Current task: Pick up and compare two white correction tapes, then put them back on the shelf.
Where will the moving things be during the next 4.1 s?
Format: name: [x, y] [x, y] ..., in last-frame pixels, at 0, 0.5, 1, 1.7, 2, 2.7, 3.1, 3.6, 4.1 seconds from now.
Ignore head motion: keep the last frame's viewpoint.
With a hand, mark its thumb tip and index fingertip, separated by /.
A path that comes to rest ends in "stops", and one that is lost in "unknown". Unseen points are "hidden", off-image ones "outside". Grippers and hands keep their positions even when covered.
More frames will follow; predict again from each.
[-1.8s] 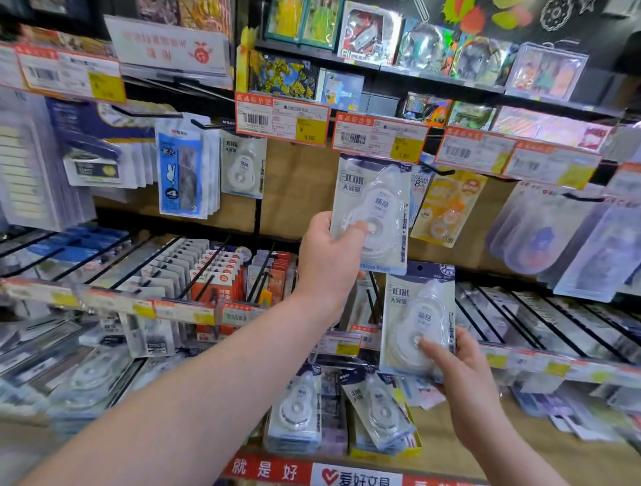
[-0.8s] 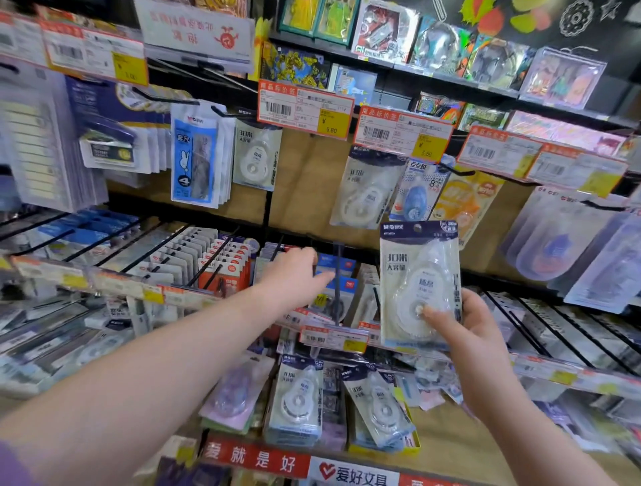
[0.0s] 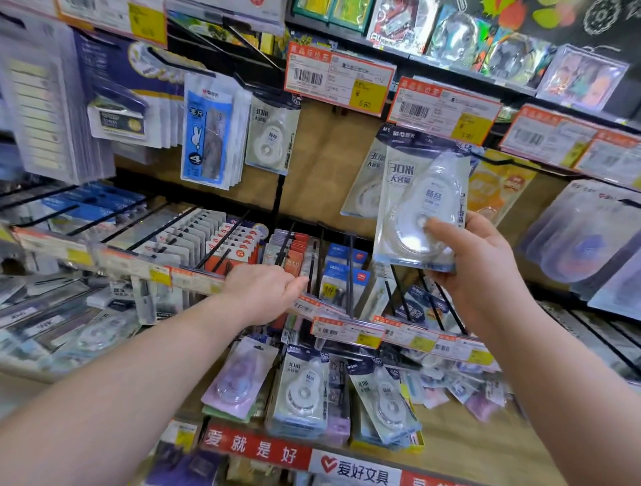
white correction tape pack: [424, 198] [410, 196] [406, 192] [389, 177] [386, 168] stops
left hand: [311, 272]/[284, 297] [308, 271]/[284, 295] [307, 269]/[284, 295] [305, 270]/[282, 295] [307, 270]/[284, 295] [299, 312]/[284, 298] [288, 382]/[275, 367] [309, 395]/[309, 359] [314, 398]/[301, 364]
right hand: [423, 221]/[426, 206] [411, 210]/[415, 200] [415, 207]/[417, 202] [384, 192]/[396, 194] [383, 221]/[399, 210] [362, 318]/[368, 302] [356, 374]/[361, 352] [398, 411]/[399, 394] [390, 408]/[402, 393]

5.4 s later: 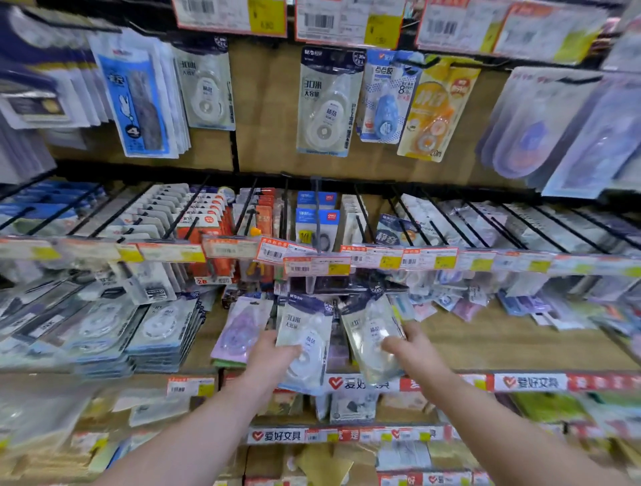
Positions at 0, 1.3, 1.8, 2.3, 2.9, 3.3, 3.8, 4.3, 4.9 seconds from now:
white correction tape pack: [303, 343] [287, 166] [289, 85] [285, 77] [306, 79] [247, 93] [247, 93] [247, 93] hidden
white correction tape pack: [374, 336] [381, 241] [375, 228] [374, 229] [404, 213] [383, 168] [359, 123] [345, 120] [335, 111]
left hand: [300, 353]/[295, 338] [316, 178]/[310, 167] [331, 113]/[322, 108] [336, 117]/[329, 119] [320, 127]/[315, 134] [276, 214]/[256, 229] [276, 232]/[257, 246] stops
right hand: [382, 341]/[395, 323] [388, 251]/[393, 231] [381, 236]/[386, 217] [379, 238]/[385, 218] [411, 225]/[415, 204] [391, 181]/[398, 160] [364, 140]/[374, 117] [353, 135]/[357, 123] [341, 123]/[345, 118]

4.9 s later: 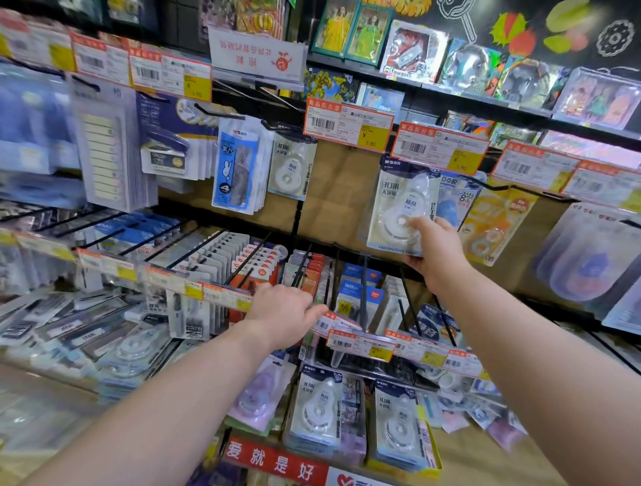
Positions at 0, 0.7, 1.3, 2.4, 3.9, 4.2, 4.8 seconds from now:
white correction tape pack: [317, 404] [317, 404] [317, 404] [317, 404] [327, 405] [337, 419] [357, 432]
white correction tape pack: [398, 422] [398, 422] [398, 422] [398, 422] [401, 423] [405, 436] [434, 446]
left hand: [326, 299]/[303, 313] [323, 302]/[306, 308] [308, 337]/[303, 322] [322, 405]/[318, 381] [326, 406]/[315, 397] [334, 420]/[325, 408] [355, 434]/[352, 418]
right hand: [408, 218]/[412, 214] [396, 250]/[404, 246] [368, 326]/[375, 312] [405, 426]/[407, 411] [411, 429]/[418, 419] [415, 446]/[422, 434] [443, 469]/[453, 451]

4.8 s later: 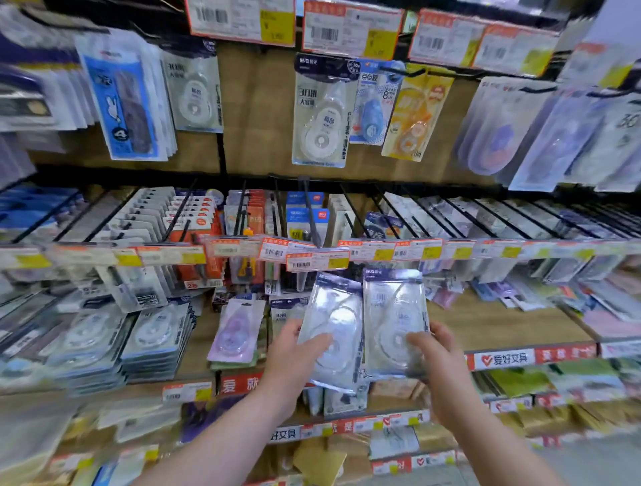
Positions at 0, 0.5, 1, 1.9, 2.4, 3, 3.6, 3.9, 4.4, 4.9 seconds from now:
white correction tape pack: [333, 332] [306, 260] [310, 169] [355, 91] [346, 100] [335, 101] [304, 107] stops
white correction tape pack: [396, 323] [382, 253] [382, 204] [381, 214] [387, 214] [399, 203] [370, 153] [360, 130] [350, 124] [339, 123]
left hand: [331, 335]/[325, 324] [306, 270]/[299, 257] [303, 190]/[299, 178] [343, 111]/[337, 107] [334, 121]/[329, 119] [310, 145]/[306, 152] [286, 212]/[270, 228] [286, 215]/[269, 230] stops
right hand: [405, 336]/[411, 321] [393, 268]/[393, 252] [392, 216]/[390, 203] [388, 223]/[389, 210] [396, 226]/[395, 212] [407, 215]/[409, 200] [381, 167]/[386, 148] [368, 141]/[378, 121] [363, 134]/[368, 114] [353, 134]/[353, 126]

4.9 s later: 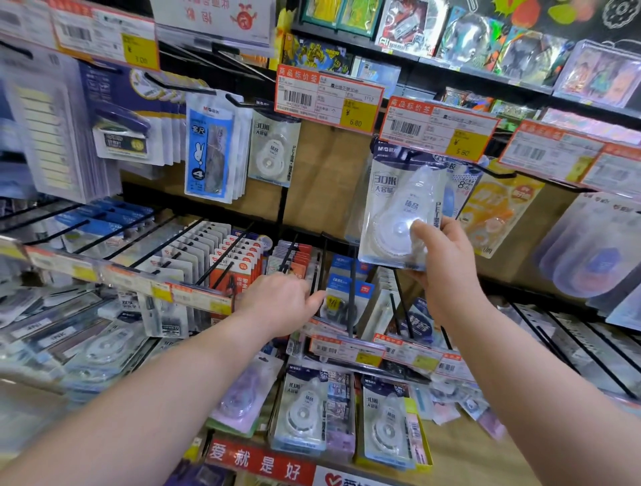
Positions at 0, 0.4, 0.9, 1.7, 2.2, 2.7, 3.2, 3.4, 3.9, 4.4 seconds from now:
white correction tape pack: [403, 209] [394, 197] [389, 194] [386, 189] stops
left hand: [326, 285]/[300, 300] [324, 286]/[300, 301] [322, 285]/[299, 304] [325, 303]/[312, 288] [313, 383]/[306, 374] [313, 417]/[306, 392] [310, 431]/[302, 394] [310, 427]/[296, 391] [304, 410]/[287, 395] [314, 417]/[297, 407]
right hand: [416, 223]/[418, 215] [401, 210]/[402, 205] [389, 217]/[395, 221] [373, 314]/[380, 291] [374, 387]/[380, 362] [399, 431]/[401, 411] [402, 437]/[405, 421] [399, 437]/[407, 425] [392, 427]/[408, 424] [404, 429]/[408, 422]

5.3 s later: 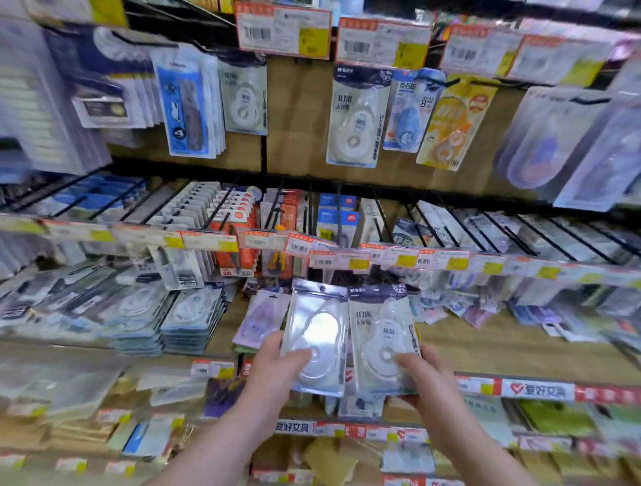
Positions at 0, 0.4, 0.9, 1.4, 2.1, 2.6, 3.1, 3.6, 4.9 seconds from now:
white correction tape pack: [316, 338] [309, 279] [310, 216] [294, 205] [305, 198] [357, 162] [372, 132] [371, 131] [359, 124]
white correction tape pack: [384, 339] [383, 277] [390, 160] [373, 134] [358, 123] [358, 123] hidden hidden hidden
left hand: [314, 350]/[308, 333] [310, 295]/[300, 277] [309, 233]/[302, 212] [297, 221]/[283, 201] [305, 214]/[295, 196] [354, 178]/[344, 161] [368, 146]/[360, 132] [366, 140]/[356, 131] [334, 233]/[326, 214]
right hand: [393, 359]/[393, 345] [392, 297]/[390, 281] [399, 173]/[402, 160] [385, 142]/[391, 132] [396, 179]/[400, 187] [396, 247]/[398, 248] [396, 247]/[396, 248] [396, 246]/[396, 248] [372, 245]/[378, 233]

